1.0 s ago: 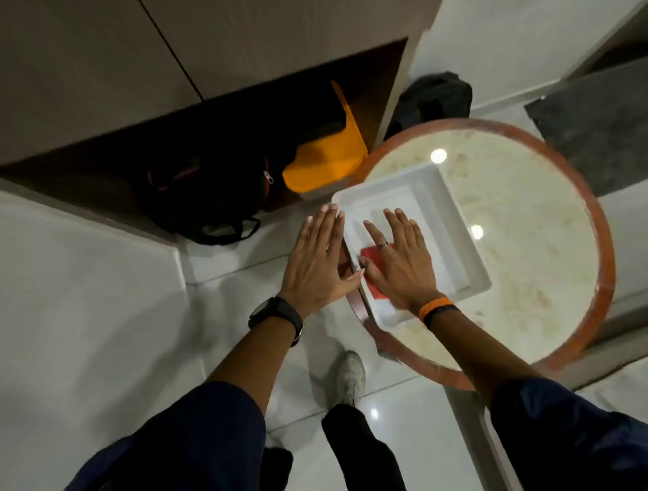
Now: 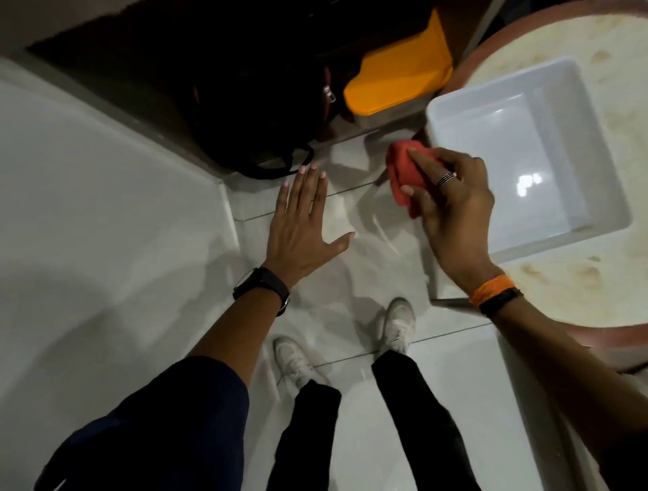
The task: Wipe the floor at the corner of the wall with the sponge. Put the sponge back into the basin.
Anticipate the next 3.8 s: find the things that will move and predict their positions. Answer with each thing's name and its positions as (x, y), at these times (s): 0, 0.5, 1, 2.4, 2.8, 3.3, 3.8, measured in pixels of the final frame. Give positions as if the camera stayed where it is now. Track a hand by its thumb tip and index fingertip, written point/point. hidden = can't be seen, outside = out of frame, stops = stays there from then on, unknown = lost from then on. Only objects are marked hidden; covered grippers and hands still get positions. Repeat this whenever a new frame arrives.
red sponge: (407, 176) (276, 279) (239, 246) (257, 314) (258, 312) (294, 280) (569, 181)
left hand: (352, 230)/(317, 175) (242, 292)/(231, 250) (234, 269)/(228, 232) (238, 302)/(236, 263) (237, 307)/(234, 267) (270, 298)/(258, 252) (465, 236)/(437, 168)
right hand: (417, 184)/(422, 147) (271, 280)/(277, 268) (234, 238)/(234, 242) (253, 305)/(262, 306) (255, 304)/(262, 303) (299, 283)/(296, 280) (553, 209)/(536, 184)

